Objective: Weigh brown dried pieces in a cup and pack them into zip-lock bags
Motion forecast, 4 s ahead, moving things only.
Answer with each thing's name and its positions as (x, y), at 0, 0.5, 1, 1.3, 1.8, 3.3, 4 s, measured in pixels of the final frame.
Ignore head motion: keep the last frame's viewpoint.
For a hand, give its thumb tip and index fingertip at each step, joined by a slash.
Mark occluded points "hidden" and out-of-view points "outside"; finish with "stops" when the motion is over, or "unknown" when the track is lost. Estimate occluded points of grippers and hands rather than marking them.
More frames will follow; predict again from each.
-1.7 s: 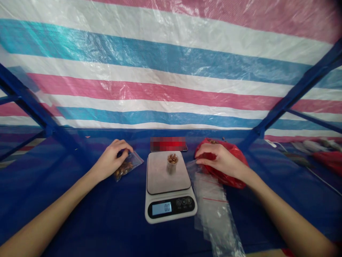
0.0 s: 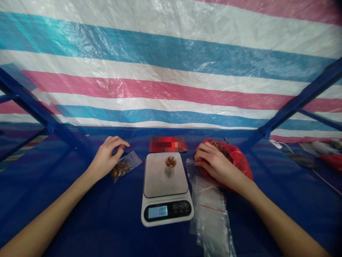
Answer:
small clear plastic cup: (170, 166) (170, 166) (170, 166) (170, 166) (170, 166) hidden (193, 159)
small clear zip-lock bag: (192, 168) (185, 147) (163, 134) (155, 142) (145, 152) (140, 153) (141, 161)
left hand: (125, 145)/(130, 147) (165, 142)/(172, 130) (161, 131)/(169, 131) (157, 135)/(164, 133) (152, 148)/(154, 149) (149, 154)/(148, 148) (149, 141)/(145, 148)
right hand: (196, 159)/(199, 165) (191, 136)/(190, 136) (167, 133)/(155, 134) (165, 145)/(147, 145) (171, 175)/(170, 152) (147, 154)/(132, 156) (192, 158)/(194, 159)

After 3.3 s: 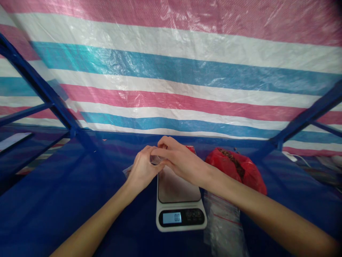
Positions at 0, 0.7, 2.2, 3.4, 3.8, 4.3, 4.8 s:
small clear plastic cup: hidden (205, 168) hidden (211, 175) stops
small clear zip-lock bag: (156, 159) (158, 166) (180, 170) (187, 132) (184, 136) stops
left hand: (163, 160)/(162, 155) (165, 148)/(160, 154) (173, 157)/(172, 159) (186, 116)/(182, 122) (187, 120)/(182, 127) (192, 123)/(186, 130) (186, 118)/(185, 130)
right hand: (163, 160)/(150, 161) (204, 166)/(206, 167) (189, 156)/(190, 162) (194, 116)/(195, 128) (187, 121)/(188, 130) (189, 119)/(190, 132) (192, 122)/(191, 132)

